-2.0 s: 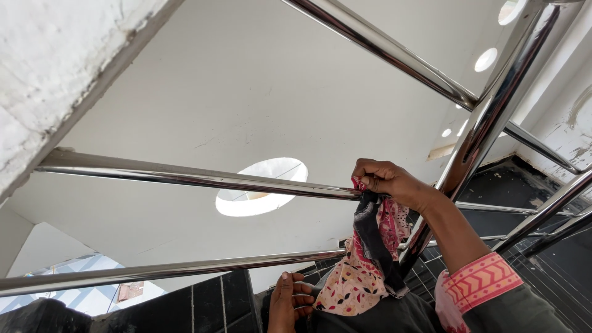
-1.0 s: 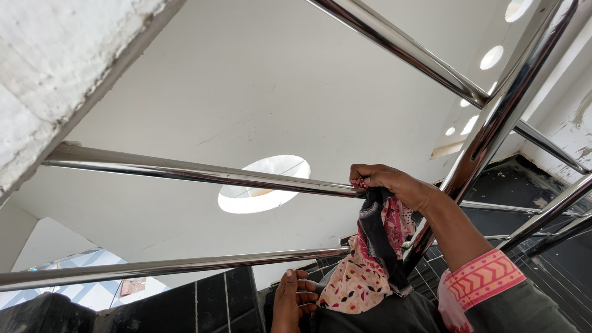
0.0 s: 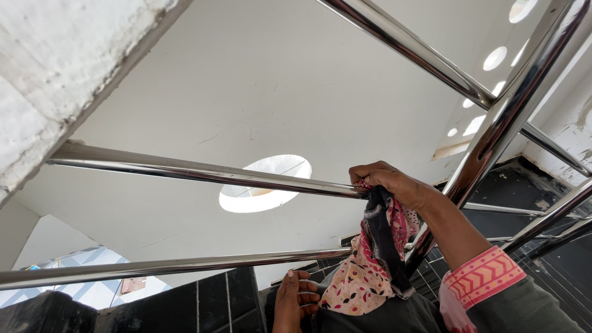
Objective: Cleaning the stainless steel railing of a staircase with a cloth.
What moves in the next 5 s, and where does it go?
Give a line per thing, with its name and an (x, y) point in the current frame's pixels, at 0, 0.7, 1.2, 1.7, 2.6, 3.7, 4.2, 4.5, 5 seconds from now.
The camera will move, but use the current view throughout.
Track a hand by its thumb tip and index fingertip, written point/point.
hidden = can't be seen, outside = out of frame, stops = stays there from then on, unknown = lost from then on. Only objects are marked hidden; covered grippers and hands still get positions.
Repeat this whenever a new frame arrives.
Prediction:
pink patterned cloth: (377, 248) (376, 250) (376, 253) (375, 252) (387, 242) (376, 258) (373, 262) (376, 260) (396, 255)
left hand: (290, 269)/(306, 277) (289, 272)/(304, 279) (290, 273)/(305, 280) (289, 276)/(304, 282) (287, 277)/(301, 283) (364, 181)/(361, 183) (372, 182)/(370, 188) (364, 178)/(365, 180) (276, 152)/(261, 198)
right hand: (369, 182)/(372, 185) (380, 184)/(385, 190) (364, 186)/(360, 187) (373, 179)/(375, 187) (302, 221)/(313, 181) (391, 275)/(388, 259) (395, 260)/(392, 250) (397, 258)/(394, 247) (366, 196)/(365, 193)

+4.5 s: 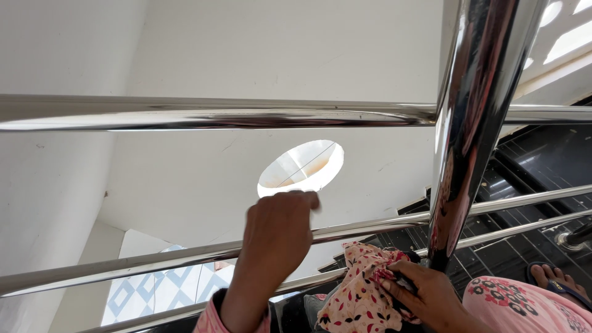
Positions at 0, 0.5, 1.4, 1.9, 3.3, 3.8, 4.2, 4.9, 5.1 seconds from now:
pink patterned cloth: (365, 285) (340, 316) (321, 307) (322, 305) (354, 282) (152, 279) (286, 266) (267, 290) (285, 283)
left hand: (307, 221)/(311, 221) (181, 225)/(167, 279) (168, 225)/(162, 274) (169, 224)/(164, 272) (383, 327)/(338, 270) (153, 303)/(130, 276) (265, 300)/(256, 275) outside/(267, 299) (263, 278)/(279, 260)
right hand: (388, 284)/(390, 268) (305, 246)/(308, 239) (292, 239)/(299, 230) (297, 235)/(302, 233) (365, 274)/(362, 195) (202, 282)/(184, 237) (310, 203)/(308, 207) (251, 332)/(279, 265) (282, 322)/(293, 270)

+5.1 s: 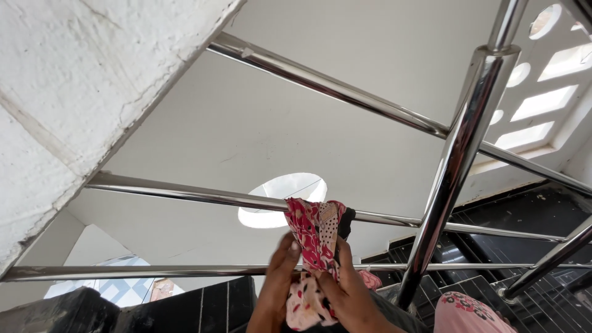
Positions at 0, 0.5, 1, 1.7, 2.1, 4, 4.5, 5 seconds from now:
pink patterned cloth: (316, 248) (378, 251) (315, 246) (255, 235) (352, 242) (324, 294) (174, 183) (290, 215)
left hand: (296, 244)/(305, 236) (352, 256)/(355, 255) (281, 259)/(293, 261) (207, 282)/(214, 274) (332, 277)/(332, 283) (274, 310)/(293, 272) (178, 186)/(161, 167) (312, 210)/(310, 190)
right hand: (319, 272)/(329, 235) (404, 241)/(405, 225) (349, 250)/(343, 220) (288, 222)/(289, 199) (378, 257)/(374, 234) outside/(334, 327) unknown

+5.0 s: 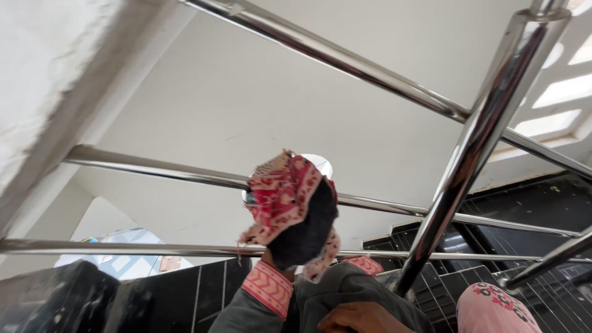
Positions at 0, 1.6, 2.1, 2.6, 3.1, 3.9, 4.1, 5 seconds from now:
pink patterned cloth: (291, 208) (411, 221) (359, 96) (482, 159) outside outside outside outside
left hand: (316, 203)/(314, 182) (388, 195)/(383, 169) (366, 65)/(345, 40) (466, 154)/(481, 129) (462, 127)/(470, 83) (364, 33)/(329, 87) (370, 28)/(334, 83) (356, 38)/(317, 85)

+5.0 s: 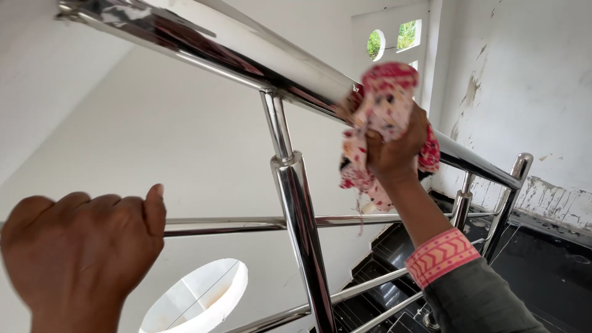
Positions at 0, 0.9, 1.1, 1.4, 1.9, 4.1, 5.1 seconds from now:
pink patterned cloth: (381, 125) (337, 94) (333, 92) (386, 126) (364, 128) (355, 332) (413, 164)
left hand: (144, 195)/(109, 254) (132, 204)/(111, 256) (134, 200)/(108, 249) (134, 197)/(113, 252) (143, 195)/(123, 249) (334, 63)/(336, 63) (276, 38)/(266, 54)
right hand: (373, 121)/(394, 96) (320, 109)/(339, 64) (324, 104)/(341, 71) (378, 136)/(385, 116) (387, 137)/(372, 117) outside/(410, 320) (360, 102)/(368, 87)

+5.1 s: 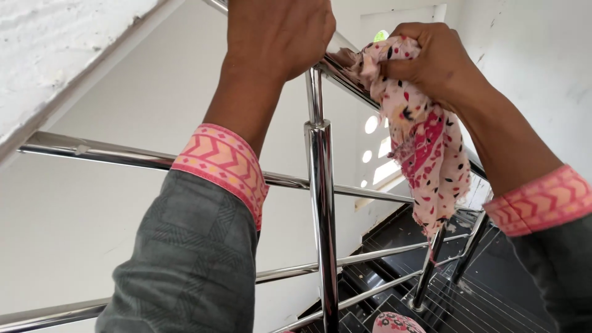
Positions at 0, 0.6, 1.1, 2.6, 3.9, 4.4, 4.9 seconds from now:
pink patterned cloth: (421, 134) (430, 133) (425, 134) (421, 134) (409, 99) (446, 184) (423, 118)
left hand: (317, 2)/(305, 17) outside/(291, 15) outside/(291, 18) outside/(295, 20) outside/(304, 6) outside/(304, 19) outside/(309, 7)
right hand: (380, 74)/(388, 61) (385, 68)/(385, 47) (388, 76)/(387, 57) (387, 68)/(387, 53) (346, 36)/outside (477, 123)/(469, 120) (410, 94)/(420, 78)

